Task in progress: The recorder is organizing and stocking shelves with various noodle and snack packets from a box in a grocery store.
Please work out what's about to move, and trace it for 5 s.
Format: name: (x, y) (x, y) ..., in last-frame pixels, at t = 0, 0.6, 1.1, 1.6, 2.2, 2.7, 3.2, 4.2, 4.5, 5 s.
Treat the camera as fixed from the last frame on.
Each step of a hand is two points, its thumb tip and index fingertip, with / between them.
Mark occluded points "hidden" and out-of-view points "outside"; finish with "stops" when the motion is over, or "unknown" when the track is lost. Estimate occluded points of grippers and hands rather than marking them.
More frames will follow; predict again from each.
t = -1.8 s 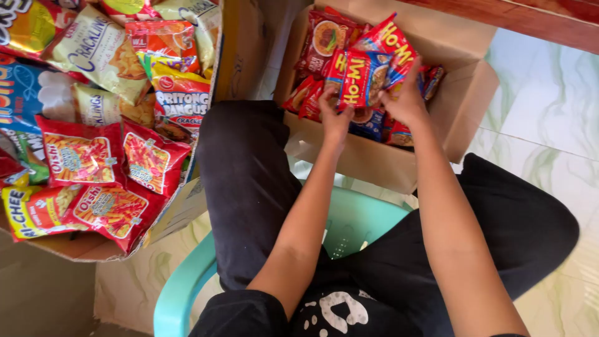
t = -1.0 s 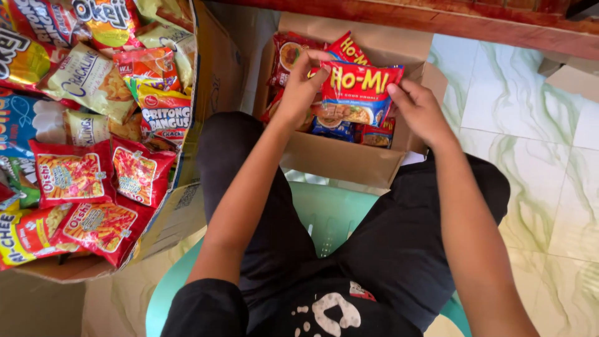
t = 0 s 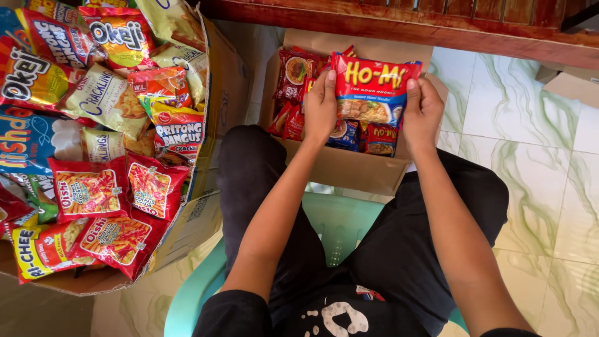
red Ho-Mi noodle packet: (373, 90) (368, 102) (492, 8) outside outside outside stops
red Ho-Mi noodle packet: (310, 89) (310, 89) (310, 89) (310, 89) (310, 89) (310, 89) (310, 89) (372, 98) (369, 87) (433, 26)
left hand: (332, 72)/(338, 74) (335, 85)/(334, 89) (456, 23)/outside outside outside outside (354, 131)/(363, 116) (347, 87)/(358, 98) (345, 85)/(348, 74) (398, 30)/(400, 4)
right hand: (411, 80)/(403, 90) (410, 83)/(405, 81) (497, 26)/outside outside outside outside (384, 125)/(378, 109) (390, 121)/(388, 117) (405, 88)/(405, 71) (469, 21)/(474, 14)

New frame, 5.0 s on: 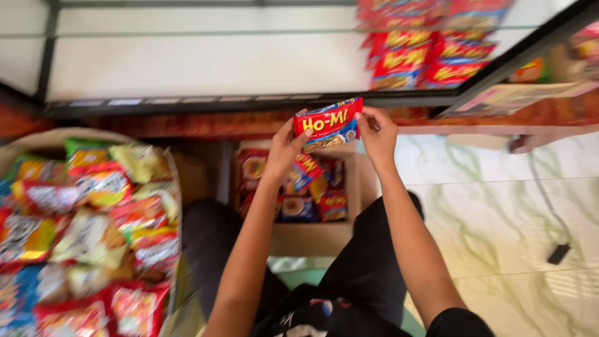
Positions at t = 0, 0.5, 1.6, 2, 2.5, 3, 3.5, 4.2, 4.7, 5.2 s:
red Ho-Mi noodle packet: (328, 125) outside hidden hidden hidden hidden hidden hidden hidden hidden
red Ho-Mi noodle packet: (303, 173) (303, 173) (303, 173) (303, 173) (303, 173) (279, 189) (298, 173) (290, 180) (275, 175) (278, 183)
left hand: (309, 130)/(307, 114) (437, 5)/outside (322, 173)/(322, 169) (298, 194)/(299, 188) (298, 197)/(299, 192) (268, 187)/(290, 177) (288, 175)/(290, 166) (274, 176)/(288, 178) (264, 173)/(278, 180) (266, 171)/(279, 171)
right hand: (357, 114)/(359, 109) (434, 73)/(442, 47) (333, 179)/(320, 167) (321, 194)/(312, 179) (318, 189)/(312, 175) (327, 180)/(319, 178) (332, 168)/(330, 163) (329, 163)/(325, 162) (318, 162)/(315, 170) (327, 158)/(317, 156)

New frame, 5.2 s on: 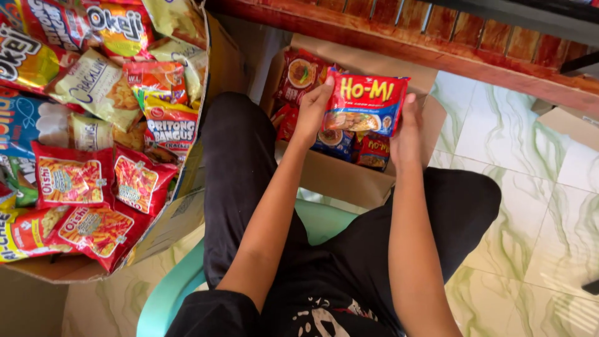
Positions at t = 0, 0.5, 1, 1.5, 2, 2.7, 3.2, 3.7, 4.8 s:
red Ho-Mi noodle packet: (365, 104) (388, 95) outside outside outside hidden hidden hidden hidden
red Ho-Mi noodle packet: hidden hidden hidden hidden hidden (435, 84) (435, 84) (420, 105) (352, 97)
left hand: (330, 82)/(342, 89) (364, 98)/(365, 97) outside outside outside (428, 54)/(422, 58) (384, 137)/(387, 133) (366, 125)/(371, 123) (345, 79)/(353, 41)
right hand: (412, 95)/(397, 88) (435, 90)/(426, 83) outside outside outside (475, 64)/(462, 58) (378, 141)/(377, 131) (387, 149)/(384, 137) (361, 149)/(369, 120)

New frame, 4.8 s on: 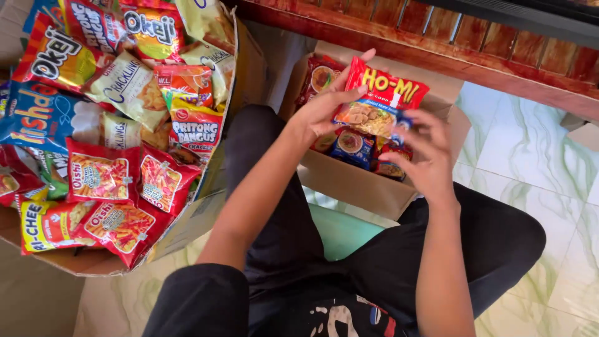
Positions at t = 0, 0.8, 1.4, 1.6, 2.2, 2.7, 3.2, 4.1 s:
red Ho-Mi noodle packet: (379, 102) (410, 98) outside outside outside stops
red Ho-Mi noodle packet: (391, 161) (391, 161) (391, 161) (391, 161) (391, 161) (391, 161) (395, 152) (342, 89)
left hand: (370, 87)/(379, 53) (379, 77)/(385, 86) outside outside outside (396, 127)/(404, 116) (361, 161)/(364, 153) (335, 101)/(320, 80)
right hand: (383, 154)/(392, 126) (438, 108)/(438, 106) outside outside outside (427, 130)/(422, 118) (382, 150)/(415, 144) (355, 137)/(357, 108)

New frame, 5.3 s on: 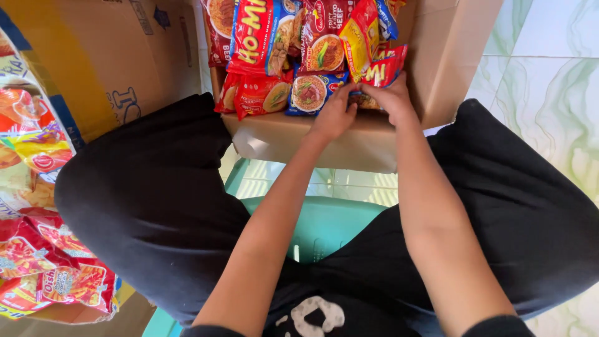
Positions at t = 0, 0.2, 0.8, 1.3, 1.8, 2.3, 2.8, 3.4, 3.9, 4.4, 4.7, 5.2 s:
red Ho-Mi noodle packet: (379, 80) (390, 79) (398, 91) (325, 77) (390, 31) hidden hidden hidden hidden hidden hidden hidden
red Ho-Mi noodle packet: hidden (400, 55) (366, 76) (280, 54) (270, 106) (270, 106) (270, 106) (270, 106) (270, 106) (302, 42) (303, 33) (326, 12)
left hand: (355, 105)/(354, 83) (357, 92)/(354, 75) (348, 72)/(359, 66) (288, 68)/(253, 46) (354, 3)/(367, 13) unknown
right hand: (361, 85)/(391, 65) (376, 92)/(425, 72) (396, 112)/(398, 71) (324, 79)/(349, 57) (426, 34)/(429, 12) unknown

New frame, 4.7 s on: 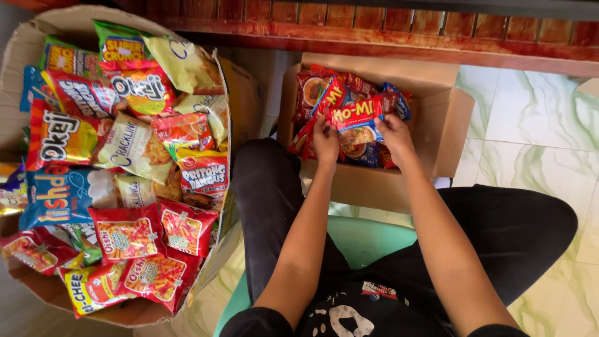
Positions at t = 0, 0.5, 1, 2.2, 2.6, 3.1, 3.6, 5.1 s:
red Ho-Mi noodle packet: (358, 123) (384, 111) (486, 87) outside hidden hidden hidden hidden
red Ho-Mi noodle packet: (372, 147) (372, 147) (372, 147) (372, 147) (372, 147) (372, 147) (356, 132) (444, 139)
left hand: (334, 125)/(326, 115) (344, 100)/(351, 99) (445, 84)/(445, 61) outside (588, 35)/outside (352, 150)/(346, 136) (345, 142)/(326, 138) (360, 113)/(363, 117)
right hand: (375, 120)/(373, 119) (416, 88)/(413, 96) (534, 68)/(523, 68) outside outside (370, 164)/(364, 141) (367, 152)/(364, 139) (469, 106)/(448, 94)

